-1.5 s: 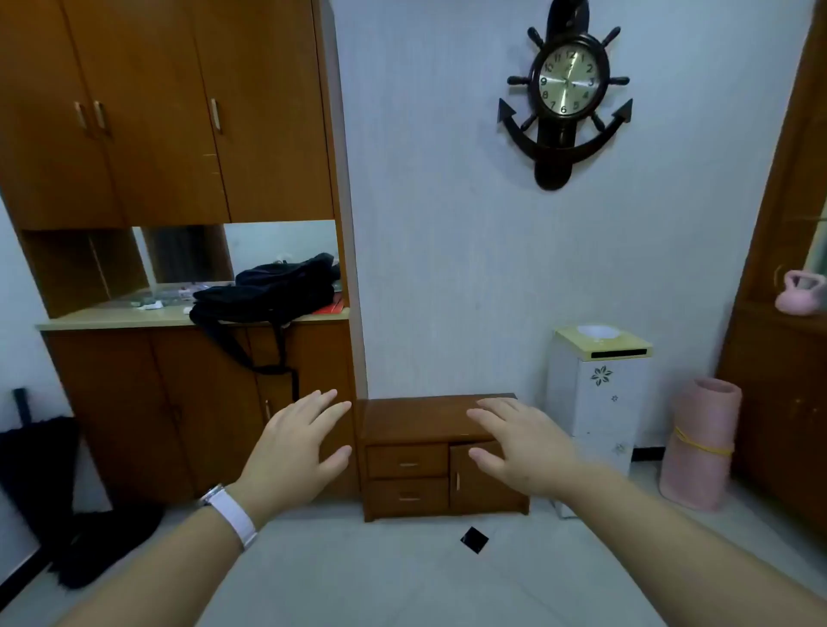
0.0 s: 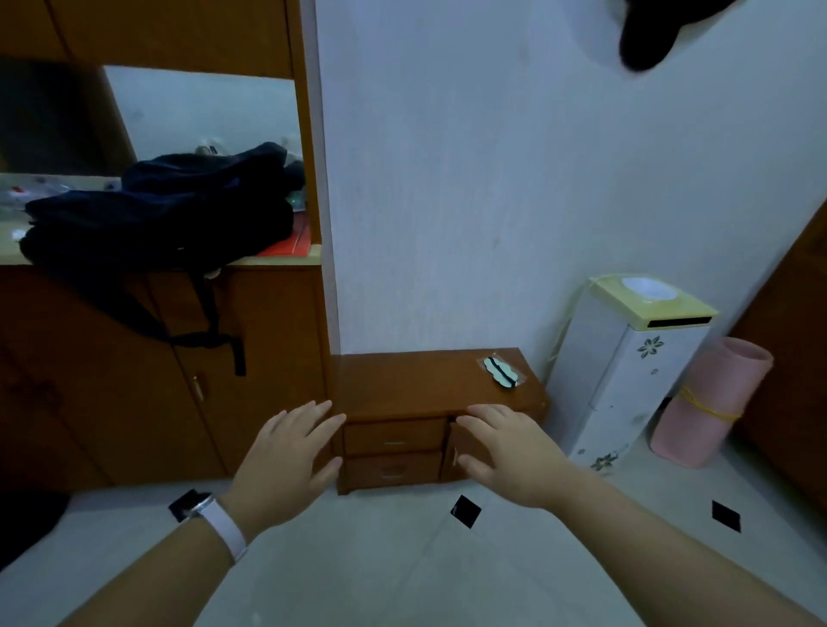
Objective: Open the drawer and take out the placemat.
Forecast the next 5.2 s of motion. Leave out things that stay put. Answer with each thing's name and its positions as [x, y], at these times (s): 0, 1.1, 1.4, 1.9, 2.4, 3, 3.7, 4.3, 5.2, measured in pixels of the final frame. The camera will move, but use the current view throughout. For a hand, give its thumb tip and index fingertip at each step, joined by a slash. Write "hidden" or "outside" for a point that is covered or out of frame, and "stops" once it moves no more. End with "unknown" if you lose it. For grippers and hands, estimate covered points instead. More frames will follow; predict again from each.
wooden drawer with white interior: [395, 437] [395, 437] [395, 437] [397, 434] [398, 434] [400, 452] [400, 464] [397, 456] [397, 456]
left hand: [340, 459]/[343, 418] [389, 417]/[386, 409] [386, 440]/[384, 423] [380, 426]/[381, 406] [379, 428]/[379, 408] [384, 458]/[379, 427] [380, 484]/[375, 461] [382, 465]/[378, 447] [389, 445]/[381, 435]
right hand: [459, 453]/[457, 414] [424, 420]/[424, 411] [411, 452]/[410, 438] [390, 451]/[387, 440] [389, 451]/[386, 441] [393, 485]/[391, 477] [394, 510]/[394, 499] [399, 471]/[398, 461] [431, 441]/[433, 434]

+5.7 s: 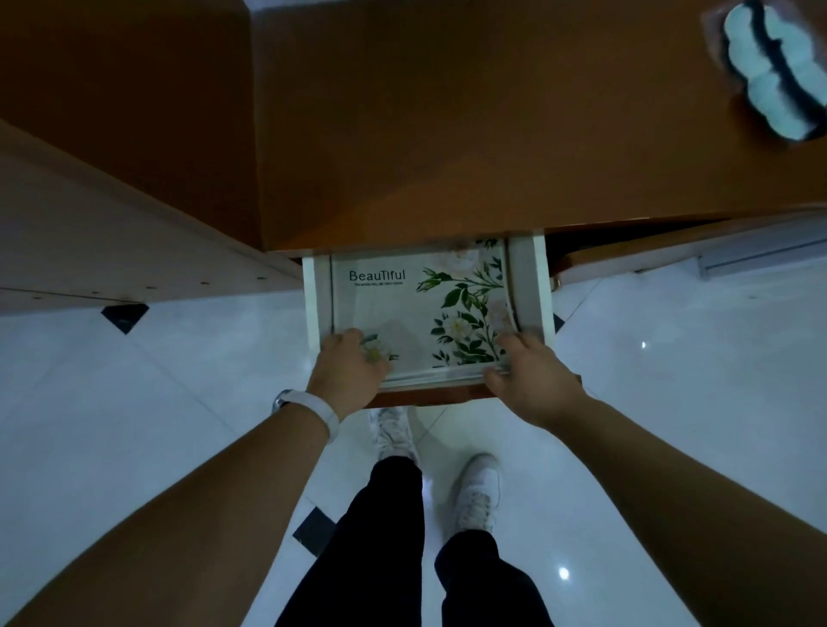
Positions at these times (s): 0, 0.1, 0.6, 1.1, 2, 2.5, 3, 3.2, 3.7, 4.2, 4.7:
white "Beautiful" floral placemat stack: [424, 308] [419, 307] [421, 309] [423, 308] [433, 299] [440, 342] [437, 384] [441, 389] [440, 382] [445, 399] [443, 420]
left hand: [384, 357]/[368, 346] [382, 361]/[367, 345] [392, 364]/[369, 345] [401, 367]/[387, 353] [462, 348]/[461, 350] [486, 392]/[478, 398] [501, 448]/[476, 421] [394, 430]/[373, 411] [375, 417]/[343, 411] [375, 450]/[338, 431] [370, 450]/[363, 431]
right hand: [486, 365]/[496, 338] [483, 362]/[494, 338] [474, 353]/[491, 332] [486, 351]/[484, 326] [507, 349]/[497, 335] [534, 388]/[526, 381] [545, 451]/[537, 437] [537, 464]/[532, 442] [545, 413]/[559, 396] [548, 440]/[553, 423] [541, 453]/[545, 440]

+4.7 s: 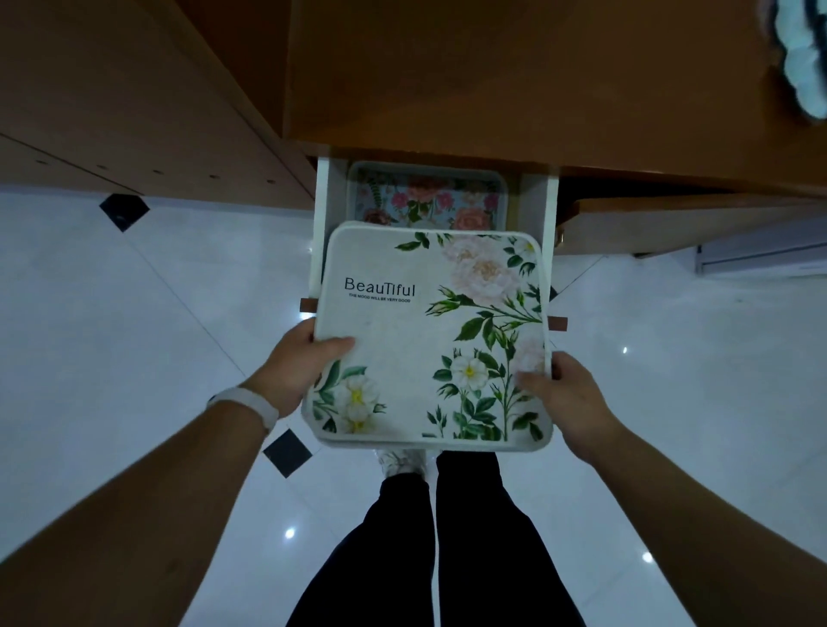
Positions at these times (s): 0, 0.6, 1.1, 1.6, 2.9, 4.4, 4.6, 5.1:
white "Beautiful" floral placemat stack: [430, 335] [381, 299] [314, 287] [313, 287] [327, 306] [358, 390] [357, 389] [405, 250]
blue placemat with pink roses: [426, 207] [426, 207] [426, 207] [461, 231] [531, 208] [312, 279] [311, 280] [280, 280]
left hand: [358, 344]/[353, 330] [305, 339]/[297, 315] [255, 337]/[239, 318] [255, 340]/[243, 320] [261, 349]/[252, 328] [264, 340]/[247, 331] [265, 329]/[259, 321] [215, 309]/[201, 307]
right hand: [517, 375]/[523, 366] [471, 319]/[478, 296] [421, 289]/[427, 287] [464, 284]/[482, 286] [539, 233]/[543, 207] [397, 299]/[426, 266] [399, 291]/[417, 272] [376, 276]/[400, 248]

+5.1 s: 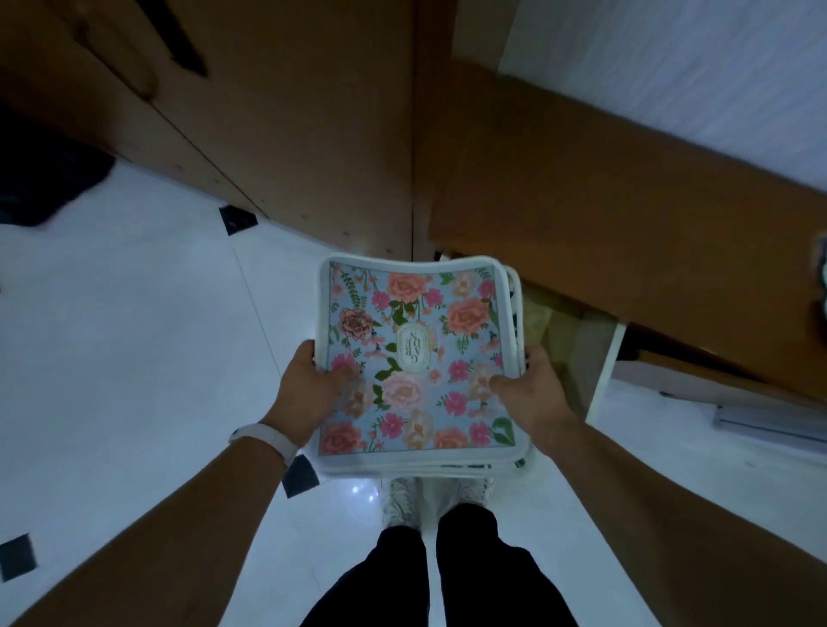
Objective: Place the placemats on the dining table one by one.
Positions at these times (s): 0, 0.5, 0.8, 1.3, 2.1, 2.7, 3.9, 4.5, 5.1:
white "Beautiful" floral placemat stack: [514, 362] [564, 333] [648, 306] hidden hidden hidden hidden hidden hidden
blue placemat with pink roses: [413, 354] [343, 401] outside hidden hidden hidden hidden hidden hidden
left hand: [356, 359]/[342, 352] [190, 459]/[160, 426] outside unknown
right hand: [484, 373]/[506, 357] [537, 432]/[564, 370] [746, 604]/[763, 422] unknown

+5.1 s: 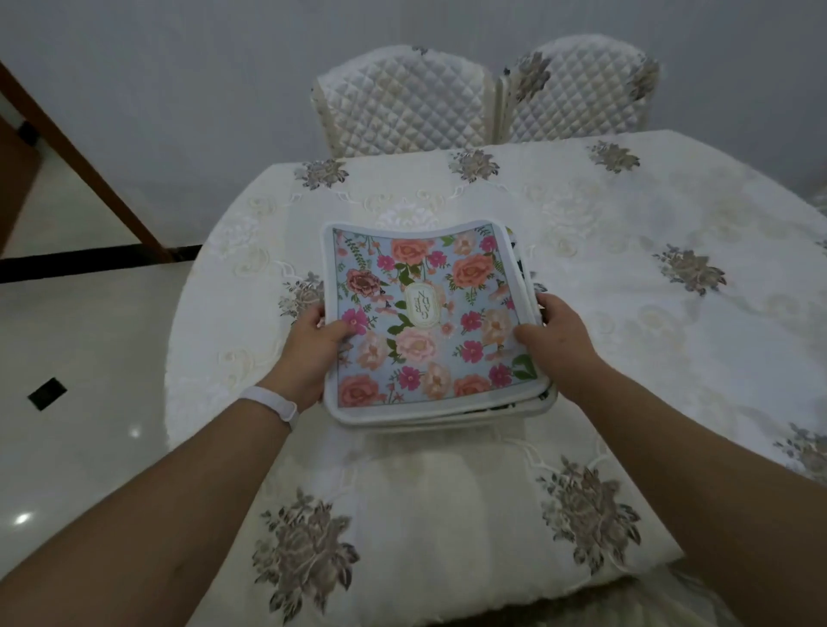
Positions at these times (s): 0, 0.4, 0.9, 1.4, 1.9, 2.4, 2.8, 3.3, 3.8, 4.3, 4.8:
white "Beautiful" floral placemat stack: [525, 291] [507, 258] [502, 266] [418, 289] stops
blue placemat with pink roses: [424, 312] [425, 278] [424, 282] [423, 285] [427, 322] [432, 373] [490, 408] [705, 496] outside outside outside
left hand: [355, 325]/[353, 311] [367, 288]/[364, 276] [364, 304]/[359, 290] [357, 309]/[360, 297] [355, 347]/[355, 338] [351, 398]/[348, 387] [383, 422]/[382, 404] [544, 474]/[541, 450] outside outside outside
right hand: [518, 328]/[517, 301] [505, 293]/[502, 271] [493, 301]/[506, 289] [490, 310]/[503, 309] [501, 337]/[514, 343] [537, 394]/[551, 394] [644, 459]/[664, 465] outside outside outside outside

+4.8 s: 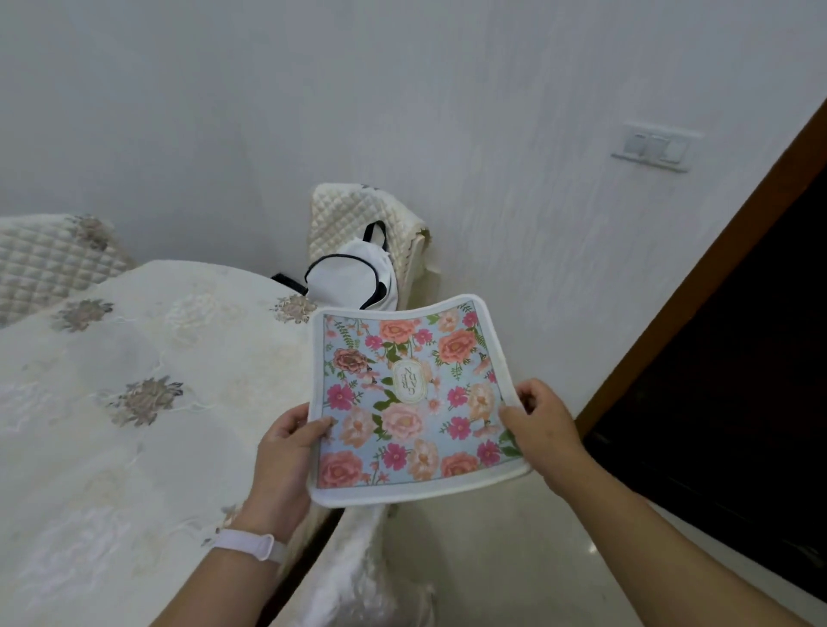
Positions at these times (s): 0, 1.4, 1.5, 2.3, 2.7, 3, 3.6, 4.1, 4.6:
blue placemat with pink roses: [410, 390] [372, 255] [362, 257] [250, 270] [227, 307] [239, 315] [240, 320] [239, 325] [236, 326]
left hand: [330, 420]/[327, 414] [338, 278]/[333, 278] [329, 283]/[325, 281] [239, 306]/[232, 308] [262, 337]/[257, 343] [283, 337]/[279, 343] [285, 341]/[278, 350] [230, 344]/[200, 356] [189, 356]/[160, 369]
right hand: [503, 401]/[506, 399] [418, 254]/[419, 252] [406, 254]/[406, 251] [289, 243]/[288, 242] [236, 268]/[238, 269] [235, 280]/[235, 279] [235, 286]/[226, 289] [231, 331]/[201, 340] [186, 348]/[157, 361]

